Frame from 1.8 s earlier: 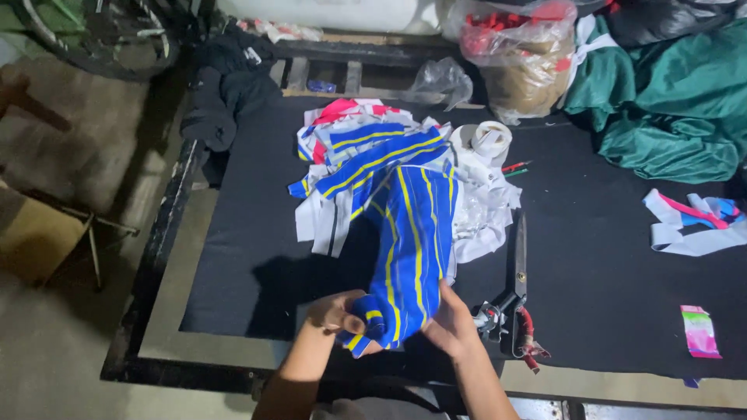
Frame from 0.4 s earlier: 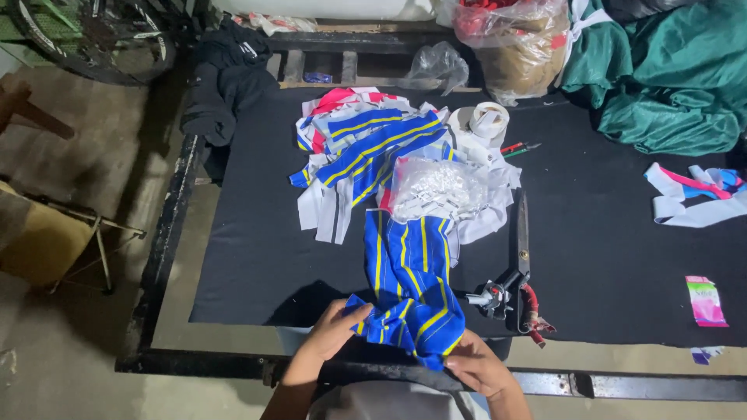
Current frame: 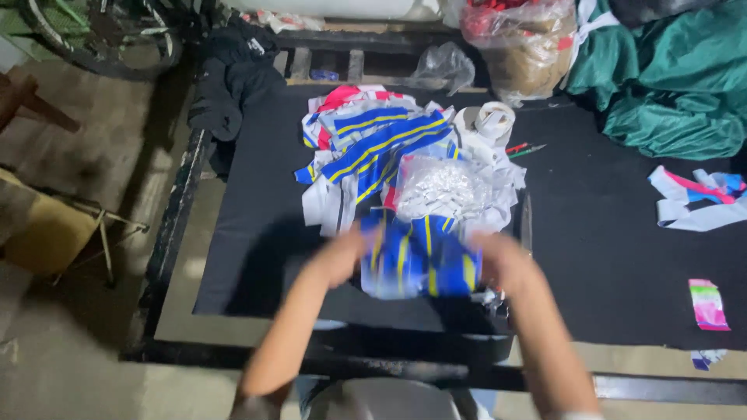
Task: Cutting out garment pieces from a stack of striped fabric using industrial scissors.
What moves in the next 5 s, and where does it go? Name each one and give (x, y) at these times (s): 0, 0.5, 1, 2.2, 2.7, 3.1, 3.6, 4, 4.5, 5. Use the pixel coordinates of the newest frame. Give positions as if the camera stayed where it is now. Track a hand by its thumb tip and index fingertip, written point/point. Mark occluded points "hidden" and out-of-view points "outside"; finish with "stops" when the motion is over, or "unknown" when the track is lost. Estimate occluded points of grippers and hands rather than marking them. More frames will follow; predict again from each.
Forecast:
blue fabric piece with yellow stripes: (420, 254) (458, 68) (438, 186) (417, 125) (424, 176) (419, 183) (422, 181) (423, 179) (421, 171) (419, 171)
large scissors with red-wrapped handle: (525, 239) (525, 239) (525, 239) (525, 239) (525, 239) (525, 239) (525, 239) (525, 239) (516, 271) (503, 292)
left hand: (393, 235)/(397, 235) (412, 117)/(410, 135) (389, 222)/(389, 222) (390, 134)/(393, 139) (392, 219)/(394, 216) (394, 220)/(393, 218) (414, 231)/(413, 229) (416, 231)/(413, 228) (395, 219)/(396, 212) (391, 219)/(394, 214)
right hand: (467, 237)/(464, 238) (546, 116)/(550, 114) (475, 239)/(484, 236) (497, 99)/(491, 105) (507, 193)/(527, 184) (472, 244)/(479, 236) (418, 270)/(416, 260) (426, 260)/(427, 249) (511, 306)/(526, 297) (519, 310)/(510, 315)

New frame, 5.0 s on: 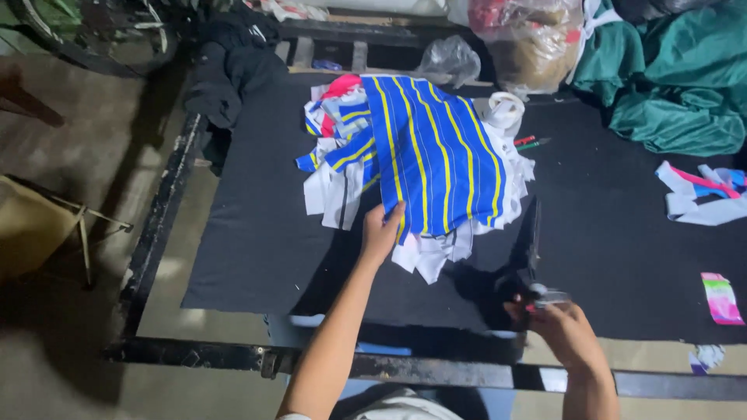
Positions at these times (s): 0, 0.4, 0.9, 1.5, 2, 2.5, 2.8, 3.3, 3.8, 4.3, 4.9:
large scissors with red-wrapped handle: (533, 274) (530, 290) (465, 321) (437, 325) (428, 316) (432, 302) (428, 286) (422, 274) stops
left hand: (404, 205)/(405, 203) (403, 202)/(402, 199) (400, 192)/(402, 191) (395, 198)/(397, 191) (389, 196)/(384, 191) (400, 201)/(390, 196) (397, 201)/(385, 189) (399, 201)/(385, 190) (401, 203)/(386, 192) (398, 205)/(384, 193) (403, 203)/(388, 189)
right hand: (537, 305)/(527, 310) (525, 322)/(509, 309) (468, 362)/(459, 359) (458, 361)/(433, 367) (444, 356)/(422, 358) (436, 343)/(419, 339) (432, 333)/(417, 324) (427, 316)/(414, 305) stops

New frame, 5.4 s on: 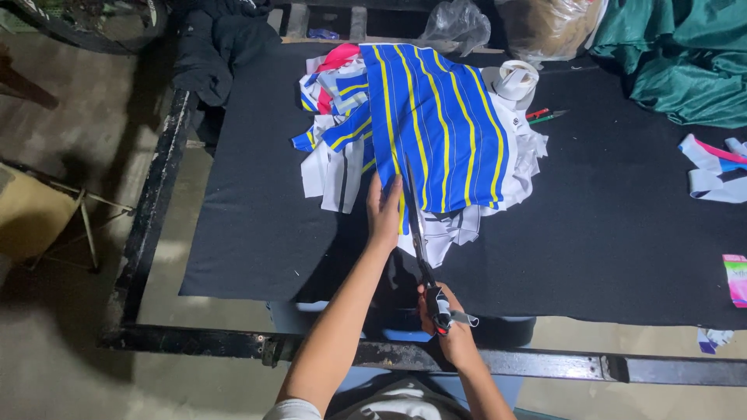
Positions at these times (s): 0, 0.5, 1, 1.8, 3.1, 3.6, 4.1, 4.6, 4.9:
large scissors with red-wrapped handle: (421, 254) (422, 250) (421, 250) (421, 245) (422, 249) (422, 248) (422, 249) (422, 237) (421, 232)
right hand: (430, 304)/(417, 292) (433, 297)/(419, 291) (430, 302)/(419, 293) (426, 293)/(415, 287) (427, 297)/(419, 294) (429, 297)/(420, 295) (432, 291)/(415, 291) (433, 283)/(421, 282) (433, 277)/(419, 270)

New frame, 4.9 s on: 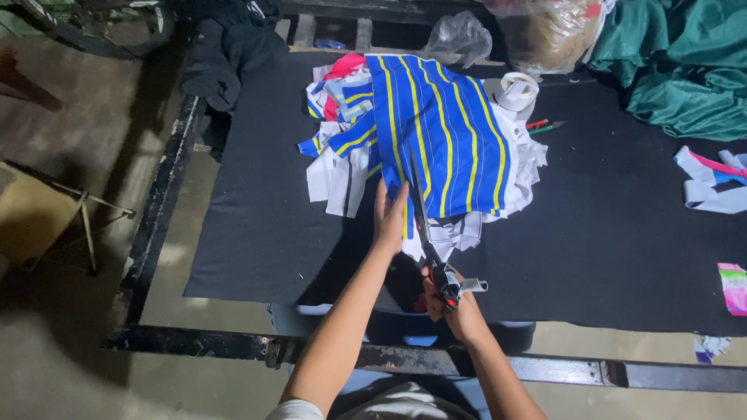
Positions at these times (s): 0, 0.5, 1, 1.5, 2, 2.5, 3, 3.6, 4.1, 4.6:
left hand: (404, 188)/(385, 175) (402, 180)/(400, 179) (396, 174)/(394, 173) (395, 168)/(396, 165) (402, 177)/(400, 166) (397, 170)/(400, 163) (404, 177)/(400, 172) (403, 181)/(395, 172) (405, 183)/(403, 180) (406, 182)/(405, 175)

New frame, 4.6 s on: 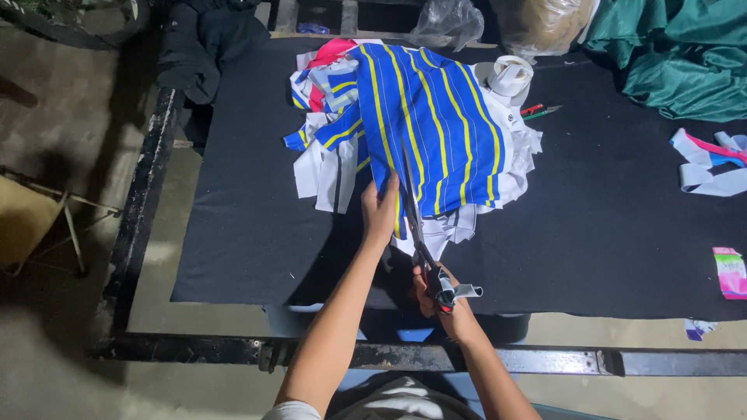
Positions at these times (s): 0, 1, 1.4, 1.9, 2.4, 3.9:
right hand: (428, 285)/(414, 273) (425, 283)/(416, 279) (426, 284)/(416, 279) (425, 284)/(415, 281) (427, 283)/(416, 282) (428, 277)/(424, 289)

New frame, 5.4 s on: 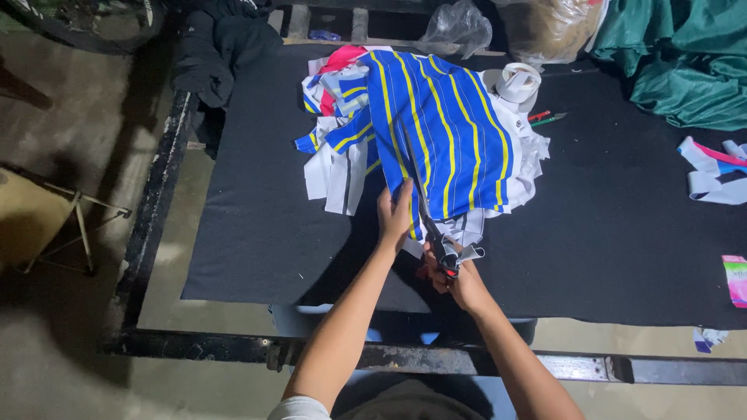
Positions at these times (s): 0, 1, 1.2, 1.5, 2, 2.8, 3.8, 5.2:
blue fabric piece with yellow stripes: (439, 135) (439, 134) (439, 134) (439, 134) (440, 134) (440, 134) (441, 134) (455, 197)
large scissors with red-wrapped handle: (424, 208) (425, 209) (425, 210) (425, 210) (427, 210) (428, 209) (575, 241) (594, 257)
left hand: (415, 183)/(416, 180) (413, 182)/(408, 180) (415, 183)/(416, 179) (417, 179)/(415, 175) (420, 179)/(415, 176) (413, 187)/(414, 185) (377, 171)/(369, 170) (392, 184)/(398, 190)
right hand: (437, 254)/(425, 248) (441, 260)/(427, 251) (437, 261)/(428, 253) (435, 259)/(427, 255) (436, 258)/(427, 254) (436, 256)/(428, 256) (560, 279)/(580, 272) (551, 192)/(553, 189)

